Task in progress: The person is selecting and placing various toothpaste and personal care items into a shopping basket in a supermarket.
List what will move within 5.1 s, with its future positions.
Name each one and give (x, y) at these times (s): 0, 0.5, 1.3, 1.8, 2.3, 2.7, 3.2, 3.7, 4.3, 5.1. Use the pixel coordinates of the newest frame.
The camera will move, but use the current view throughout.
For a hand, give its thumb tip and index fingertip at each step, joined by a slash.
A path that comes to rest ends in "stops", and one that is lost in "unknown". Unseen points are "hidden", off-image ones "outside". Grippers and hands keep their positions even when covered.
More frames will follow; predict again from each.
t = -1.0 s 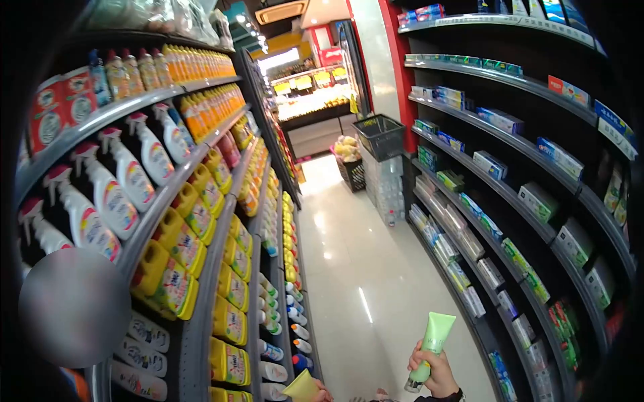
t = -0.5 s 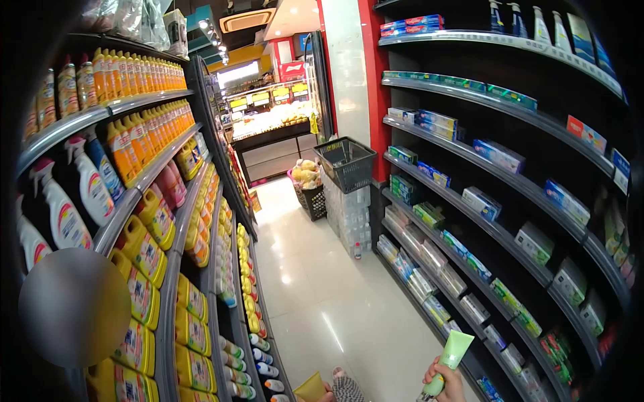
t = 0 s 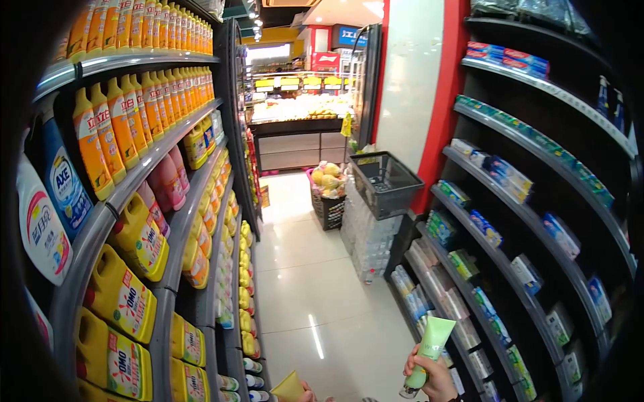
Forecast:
light green tube: (428, 354) (369, 242) (350, 173) (338, 148) (368, 136) (400, 141) (388, 145) (382, 168) (387, 154) hidden
pale yellow tube: (291, 391) (260, 287) (326, 177) (318, 140) (360, 142) (396, 140) (383, 144) (379, 167) (384, 152) hidden
left hand: (310, 393)/(309, 389) (280, 283)/(280, 285) (334, 174)/(333, 175) (323, 135)/(325, 140) (359, 138)/(361, 141) (377, 133)/(380, 132) (369, 136)/(371, 134) (364, 138)/(366, 138) (374, 128)/(379, 128) (388, 151)/(391, 155)
right hand: (414, 357)/(413, 351) (360, 243)/(359, 243) (345, 170)/(345, 171) (332, 148)/(335, 149) (362, 133)/(366, 135) (396, 138)/(399, 141) (384, 142)/(385, 146) (378, 166)/(380, 169) (391, 152)/(393, 156) (379, 176)/(381, 183)

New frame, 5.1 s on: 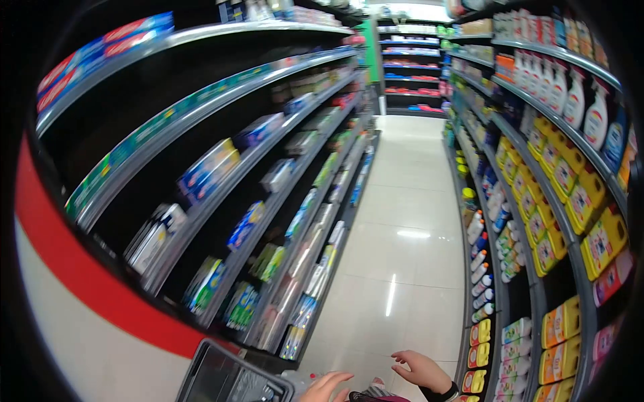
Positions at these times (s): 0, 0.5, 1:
left hand: (346, 391)/(349, 378) (444, 304)/(447, 295) unknown
right hand: (392, 366)/(392, 356) (437, 325)/(435, 320) unknown

